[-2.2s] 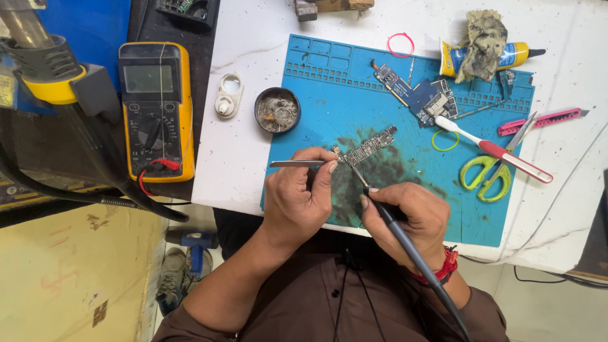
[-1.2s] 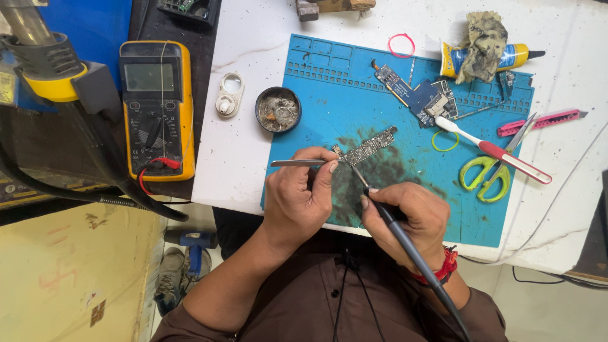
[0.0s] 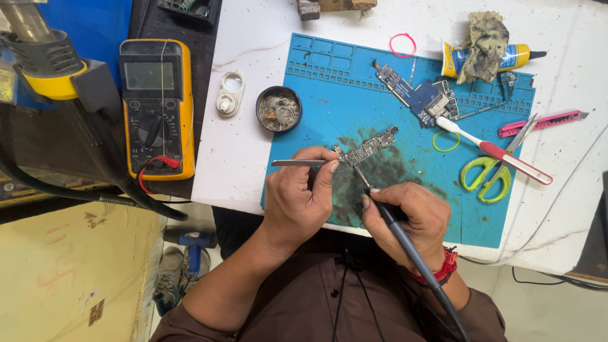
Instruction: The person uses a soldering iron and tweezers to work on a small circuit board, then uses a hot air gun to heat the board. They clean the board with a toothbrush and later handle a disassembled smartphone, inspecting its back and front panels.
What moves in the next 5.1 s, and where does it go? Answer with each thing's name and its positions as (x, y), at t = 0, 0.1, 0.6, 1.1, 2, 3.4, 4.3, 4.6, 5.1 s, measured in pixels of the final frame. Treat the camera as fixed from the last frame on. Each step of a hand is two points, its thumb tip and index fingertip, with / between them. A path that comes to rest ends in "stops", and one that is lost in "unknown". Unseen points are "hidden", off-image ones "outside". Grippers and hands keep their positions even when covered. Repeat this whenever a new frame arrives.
soldering iron: (401, 237) (401, 236) (403, 238) (410, 235) (408, 230) (412, 231) (412, 231) (414, 232) (421, 225)
right hand: (367, 200)/(376, 194) (367, 200)/(378, 195) (369, 200)/(380, 195) (377, 200)/(390, 192) (373, 196)/(385, 188) (379, 191)/(392, 184) (379, 191)/(391, 183) (382, 192)/(394, 186) (393, 186)/(407, 180)

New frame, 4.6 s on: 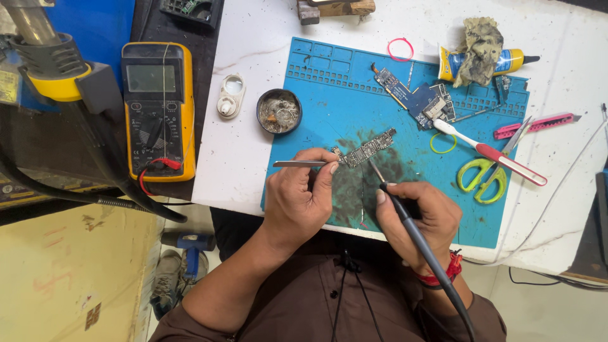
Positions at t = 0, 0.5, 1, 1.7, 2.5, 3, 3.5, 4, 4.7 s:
soldering iron: (413, 232) (421, 226) (425, 224) (425, 226) (416, 228) (409, 227) (410, 227) (409, 226) (394, 220)
metal tweezers: (309, 163) (312, 161) (344, 168) (322, 172) (324, 178) (315, 168) (314, 169) (315, 168) (301, 160)
small narrow circuit board: (368, 149) (368, 148) (371, 149) (365, 151) (358, 160) (356, 161) (355, 160) (356, 161) (353, 169)
left hand: (333, 163)/(330, 160) (342, 164)/(338, 150) (362, 166)/(359, 151) (344, 166)/(342, 161) (343, 173)/(342, 169) (340, 166)/(339, 160) (340, 165)/(340, 160) (339, 166)/(339, 161) (329, 164)/(325, 157)
right hand: (381, 192)/(393, 186) (392, 186)/(406, 180) (398, 184)/(412, 178) (394, 185)/(409, 178) (384, 194)/(393, 186) (374, 193)/(383, 185) (375, 194)/(384, 186) (375, 193)/(383, 184) (379, 190)/(375, 168)

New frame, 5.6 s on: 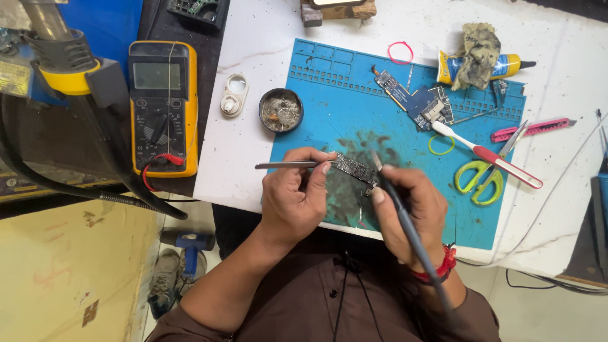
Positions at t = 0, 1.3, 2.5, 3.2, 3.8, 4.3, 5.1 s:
soldering iron: (409, 226) (401, 223) (400, 222) (399, 219) (400, 219) (392, 215) (413, 217)
right hand: (375, 186)/(385, 167) (366, 196)/(372, 189) (366, 197)/(372, 189) (367, 194)/(374, 186) (368, 194)/(375, 186) (358, 192)/(373, 169) (388, 190)/(389, 165)

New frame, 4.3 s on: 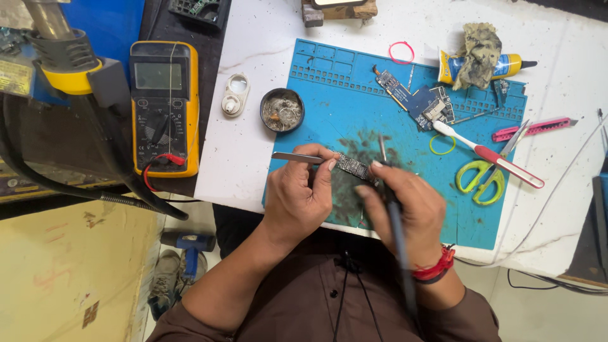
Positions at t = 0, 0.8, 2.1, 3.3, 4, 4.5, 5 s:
soldering iron: (394, 214) (416, 216) (402, 233) (425, 242) outside hidden hidden
metal tweezers: (307, 159) (307, 159) (314, 163) (314, 162) (180, 262) (262, 229) (346, 80)
small narrow circuit board: (354, 168) (358, 156) (361, 154) (362, 154) (352, 164) stops
left hand: (331, 160)/(328, 154) (333, 162)/(328, 153) (340, 165)/(336, 161) (340, 168)/(336, 162) (227, 254)/(215, 239) (283, 241)/(282, 217) (342, 109)/(330, 88)
right hand: (361, 190)/(375, 167) (390, 188)/(392, 163) (373, 201)/(383, 194) (398, 200)/(408, 195) outside outside (454, 155)/(467, 138)

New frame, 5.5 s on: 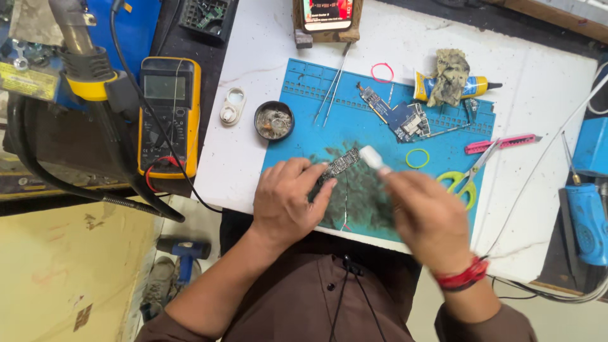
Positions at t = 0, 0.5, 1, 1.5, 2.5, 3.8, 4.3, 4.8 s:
red and white toothbrush: (409, 194) (368, 204) (373, 211) (371, 215) (366, 181) (380, 201) (377, 204) (375, 193)
left hand: (331, 185)/(325, 168) (327, 182)/(323, 169) (327, 181)/(325, 170) (329, 177)/(326, 164) (329, 181)/(327, 166) (339, 179)/(339, 159) stops
right hand: (401, 193)/(390, 168) (361, 207)/(349, 175) (360, 203)/(347, 172) (356, 212)/(342, 177) (356, 188)/(347, 165) (374, 200)/(360, 171) (365, 194)/(348, 165) (365, 198)/(350, 168)

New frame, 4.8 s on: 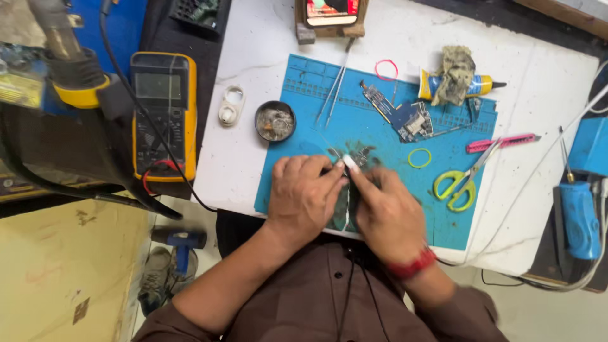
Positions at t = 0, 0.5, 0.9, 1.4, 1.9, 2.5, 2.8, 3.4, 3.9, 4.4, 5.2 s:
small narrow circuit board: (350, 163) (345, 169) (349, 170) (351, 173) (347, 174) (347, 173) (353, 168) (348, 171) (342, 177) (340, 180) (344, 176)
red and white toothbrush: (380, 201) (378, 198) (383, 203) (413, 207) (401, 200) (403, 198) (395, 204) (401, 198) (398, 202) (395, 207) (392, 218)
left hand: (343, 187)/(342, 169) (343, 188)/(342, 172) (343, 189)/(342, 170) (345, 190)/(341, 170) (344, 187)/(339, 174) (343, 186)/(339, 174) (345, 185)/(341, 172) (349, 183)/(345, 168) (333, 194)/(336, 149) (331, 199)/(337, 155) (321, 197)/(330, 155)
right hand: (368, 204)/(354, 175) (362, 200)/(350, 169) (371, 204)/(357, 177) (383, 187)/(382, 173) (367, 181)/(365, 170) (368, 184)/(364, 171) (368, 188)/(361, 174) (371, 181)/(368, 168) (361, 193)/(356, 180) (357, 197)/(351, 184) (364, 212)/(352, 200)

